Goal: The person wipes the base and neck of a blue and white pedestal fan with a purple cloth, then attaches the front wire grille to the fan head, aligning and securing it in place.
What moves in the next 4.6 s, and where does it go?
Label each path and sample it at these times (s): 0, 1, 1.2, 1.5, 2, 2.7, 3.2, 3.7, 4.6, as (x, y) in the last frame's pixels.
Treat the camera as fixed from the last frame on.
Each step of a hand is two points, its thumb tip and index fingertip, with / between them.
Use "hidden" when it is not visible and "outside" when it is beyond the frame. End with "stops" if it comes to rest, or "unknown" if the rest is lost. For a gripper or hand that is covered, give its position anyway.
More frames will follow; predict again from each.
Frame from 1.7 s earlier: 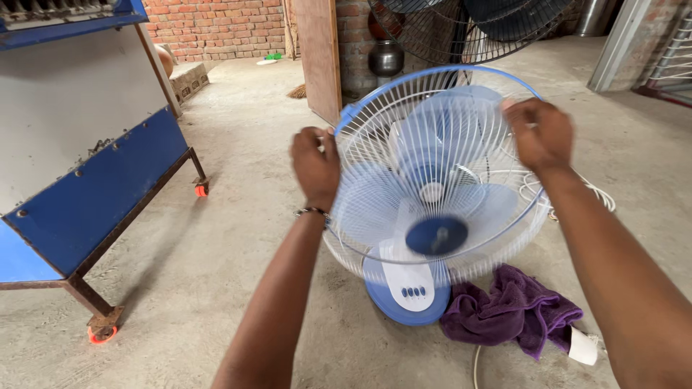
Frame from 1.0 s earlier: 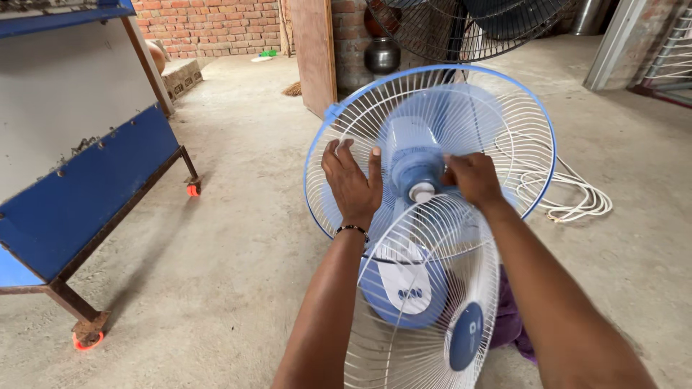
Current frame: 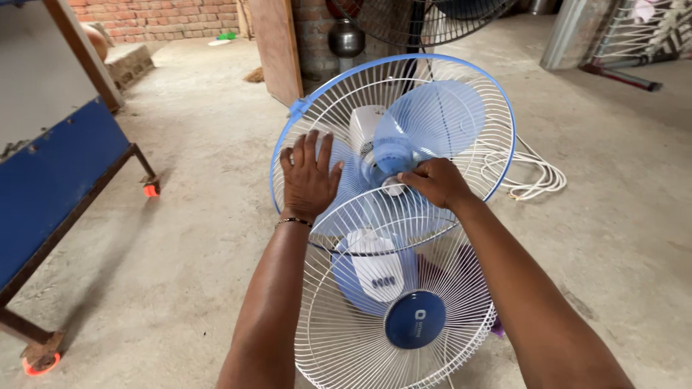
white wire front fan grille with blue center badge: (398, 292) (408, 290) (412, 296) (408, 296) (420, 266) (401, 194) (396, 190) (403, 185) (404, 185)
left hand: (340, 163)/(327, 133) (319, 209)/(297, 221) (314, 206)/(309, 234) (313, 209)/(312, 239) (297, 208)/(302, 229) (262, 159)/(270, 190) (265, 152)/(271, 184) (280, 135)/(286, 170) (276, 140)/(285, 173)
right hand: (402, 179)/(421, 191) (409, 177)/(417, 191) (415, 183)/(431, 199) (434, 177)/(441, 202) (466, 147)/(483, 181) (476, 74)/(479, 106) (502, 97)/(507, 137) (523, 97)/(521, 140) (515, 93)/(522, 137)

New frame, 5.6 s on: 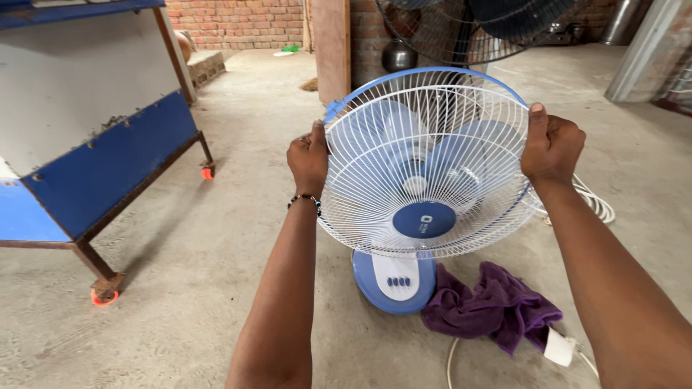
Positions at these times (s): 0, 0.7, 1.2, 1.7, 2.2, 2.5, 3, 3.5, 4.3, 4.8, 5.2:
left hand: (319, 121)/(327, 151) (341, 92)/(341, 107) (331, 90)/(332, 112) (336, 87)/(340, 95) (393, 76)/(388, 74) (390, 76)/(381, 74) (391, 74)/(383, 76) (397, 74)/(391, 74) (407, 83)/(390, 70) (400, 85)/(387, 71) (394, 83)/(383, 69)
right hand: (536, 104)/(537, 145) (529, 98)/(528, 137) (533, 102)/(527, 136) (537, 103)/(521, 121) (533, 99)/(526, 130) (531, 103)/(529, 119) (527, 116)/(532, 131) (529, 123)/(533, 130) (529, 123)/(532, 122) (567, 157)/(533, 167) (561, 145)/(538, 168)

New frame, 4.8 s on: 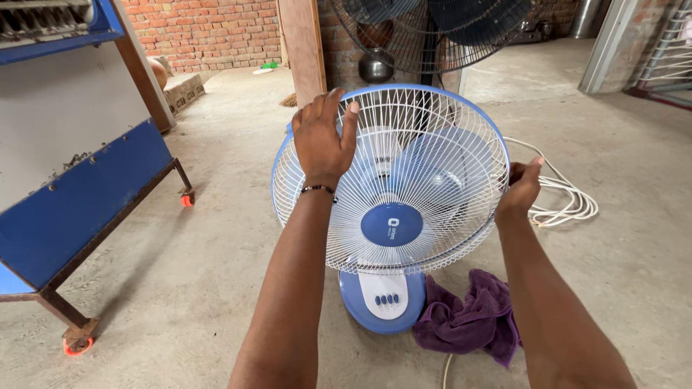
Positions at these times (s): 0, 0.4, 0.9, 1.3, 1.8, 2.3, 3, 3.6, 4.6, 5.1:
left hand: (354, 107)/(342, 92) (348, 106)/(338, 92) (339, 109)/(325, 94) (294, 137)/(266, 131) (266, 207)/(279, 196) (265, 208)/(282, 198) (266, 211)/(285, 203) (270, 217)/(289, 206) (277, 190)/(273, 186) (278, 172)/(262, 167)
right hand: (540, 161)/(508, 174) (532, 149)/(512, 174) (536, 166)/(509, 183) (525, 211)/(490, 203) (496, 258)/(480, 233) (499, 240)/(478, 212) (502, 249)/(484, 228) (500, 238)/(487, 228) (493, 239)/(474, 239) (497, 233)/(476, 229)

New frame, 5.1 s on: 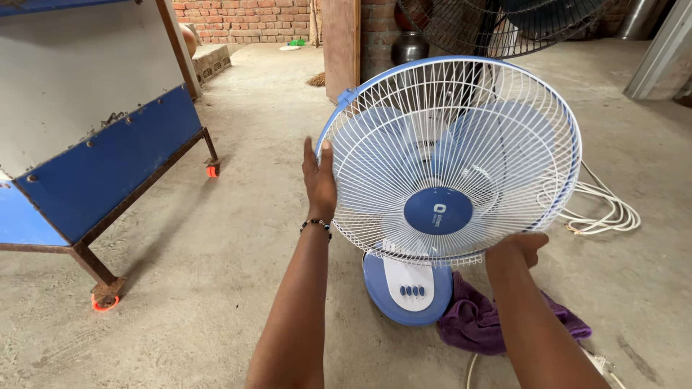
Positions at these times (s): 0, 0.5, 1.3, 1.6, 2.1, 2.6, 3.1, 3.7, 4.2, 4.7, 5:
white wire front fan grille with blue center badge: (446, 171) (454, 172) (442, 168) (443, 171) (429, 181) (438, 174) (446, 172) (443, 173) (459, 177) (449, 170) (446, 172)
left hand: (328, 143)/(308, 138) (342, 96)/(350, 117) (354, 106)/(321, 91) (396, 149)/(331, 99) (372, 143)/(333, 116) (374, 144)/(337, 116) (371, 147)/(337, 117) (358, 130)/(311, 121) (391, 125)/(327, 112) (377, 126)/(322, 113) (375, 132)/(326, 125)
right hand: (546, 231)/(520, 224) (550, 223)/(523, 216) (540, 222)/(520, 231) (536, 219)/(522, 228) (568, 197)/(541, 212) (589, 202)/(564, 215) (600, 199)/(569, 204) (583, 192)/(557, 180) (589, 222)/(571, 209) (588, 215)/(560, 205) (572, 211)/(545, 211)

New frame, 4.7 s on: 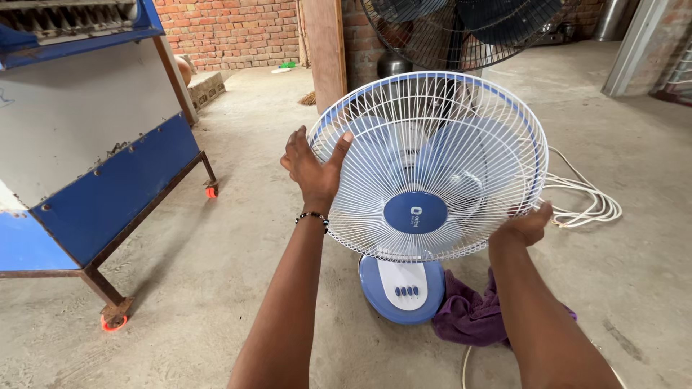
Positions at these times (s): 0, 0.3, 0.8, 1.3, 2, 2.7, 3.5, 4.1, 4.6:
left hand: (352, 139)/(303, 130) (351, 144)/(308, 140) (363, 143)/(320, 138) (357, 143)/(314, 142) (357, 142)/(316, 149) (354, 135)/(315, 145) (369, 123)/(330, 130) stops
right hand: (554, 206)/(531, 199) (540, 203)/(517, 205) (542, 214)/(520, 216) (545, 202)/(525, 207) (549, 201)/(533, 211) (542, 190)/(525, 198) (548, 200)/(532, 209) stops

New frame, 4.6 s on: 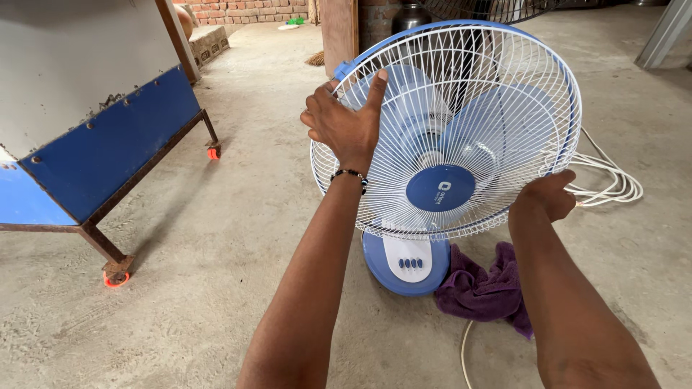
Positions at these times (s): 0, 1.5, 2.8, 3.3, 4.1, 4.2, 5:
left hand: (383, 78)/(339, 90) (378, 79)/(334, 95) (377, 80)/(337, 94) (379, 81)/(340, 91) (341, 57)/(342, 74) (341, 57)/(342, 78) (343, 57)/(346, 72)
right hand: (572, 176)/(552, 193) (571, 174)/(550, 188) (577, 133)/(582, 139) (384, 63)/(393, 40) (380, 64)/(377, 44) (382, 62)/(379, 40) (389, 61)/(377, 45)

